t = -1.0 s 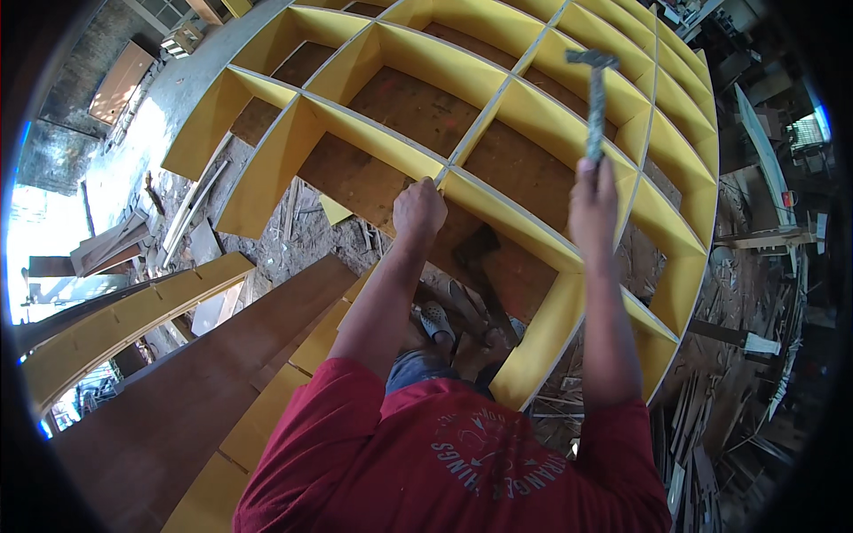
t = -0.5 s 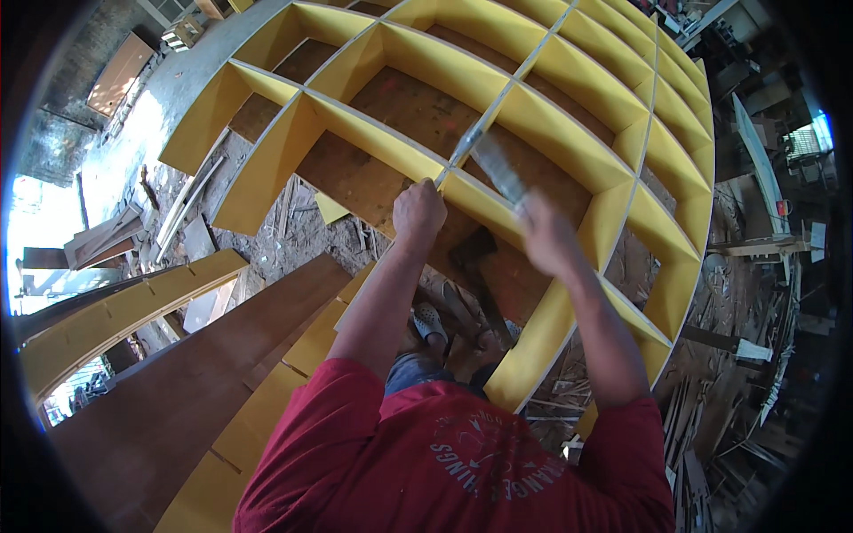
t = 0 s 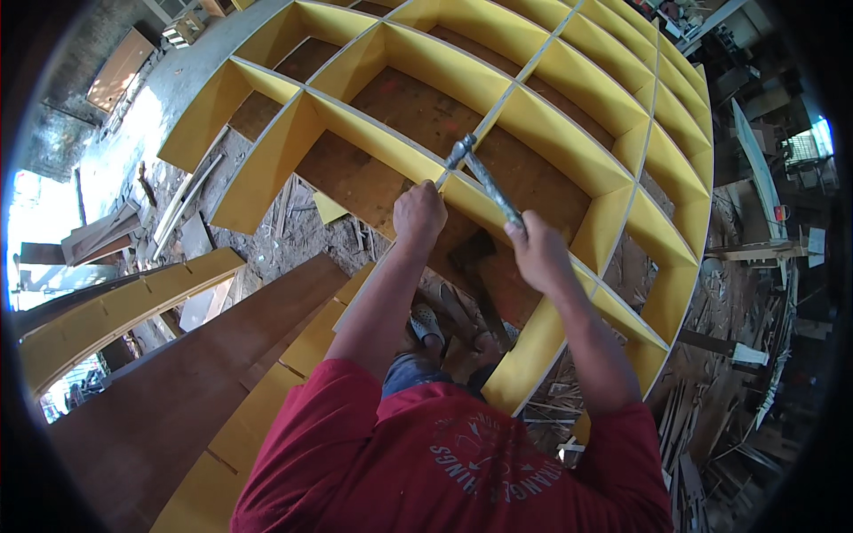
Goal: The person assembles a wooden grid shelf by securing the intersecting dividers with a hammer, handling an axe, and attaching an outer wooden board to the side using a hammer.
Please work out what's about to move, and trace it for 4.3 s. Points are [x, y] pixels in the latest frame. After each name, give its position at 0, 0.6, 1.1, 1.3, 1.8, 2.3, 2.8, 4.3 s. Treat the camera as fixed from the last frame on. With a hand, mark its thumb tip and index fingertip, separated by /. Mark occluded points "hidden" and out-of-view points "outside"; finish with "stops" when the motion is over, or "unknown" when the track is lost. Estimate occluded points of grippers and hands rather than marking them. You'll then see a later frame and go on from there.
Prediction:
claw hammer with wrapped handle: [489, 184] [568, 110] [546, 146] [470, 181] [511, 157] [479, 187] [478, 184] [558, 129]
left hand: [441, 194]/[429, 194] [440, 202]/[422, 197] [450, 197]/[415, 167] [441, 199]/[405, 165] [440, 199]/[406, 165] [442, 199]/[411, 167] [447, 194]/[417, 170] [448, 170]/[421, 186]
right hand: [515, 215]/[531, 224] [557, 171]/[566, 191] [524, 207]/[535, 213] [496, 226]/[516, 233] [514, 217]/[529, 220] [495, 232]/[509, 233] [501, 226]/[513, 217] [556, 167]/[565, 185]

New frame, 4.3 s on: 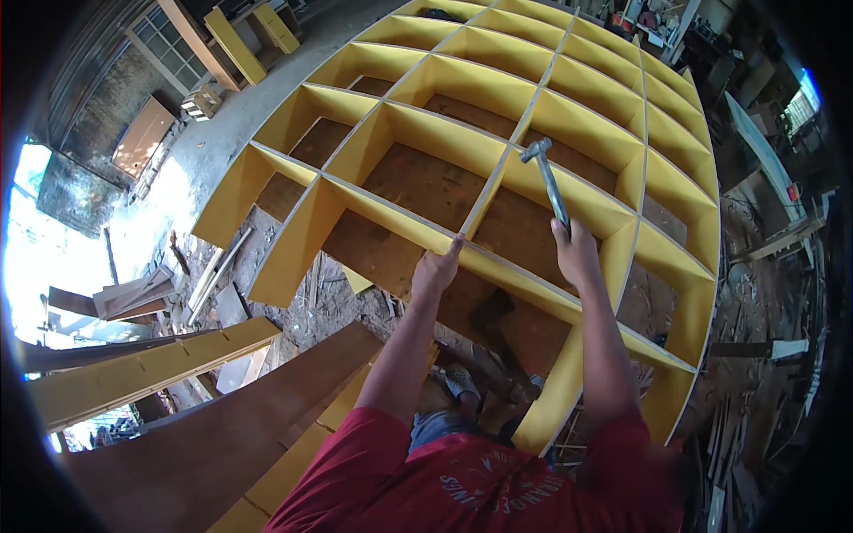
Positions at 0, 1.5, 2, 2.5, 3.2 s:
claw hammer with wrapped handle: [550, 185] [482, 257] [602, 348] [662, 369] [677, 378]
left hand: [460, 239]/[438, 255] [450, 266]/[444, 259] [445, 259]/[438, 250] [447, 261]/[436, 252] [549, 392]/[533, 377]
right hand: [553, 222]/[566, 236] [502, 301]/[504, 269] [589, 388]/[598, 381] [641, 396]/[644, 405] [658, 410]/[665, 408]

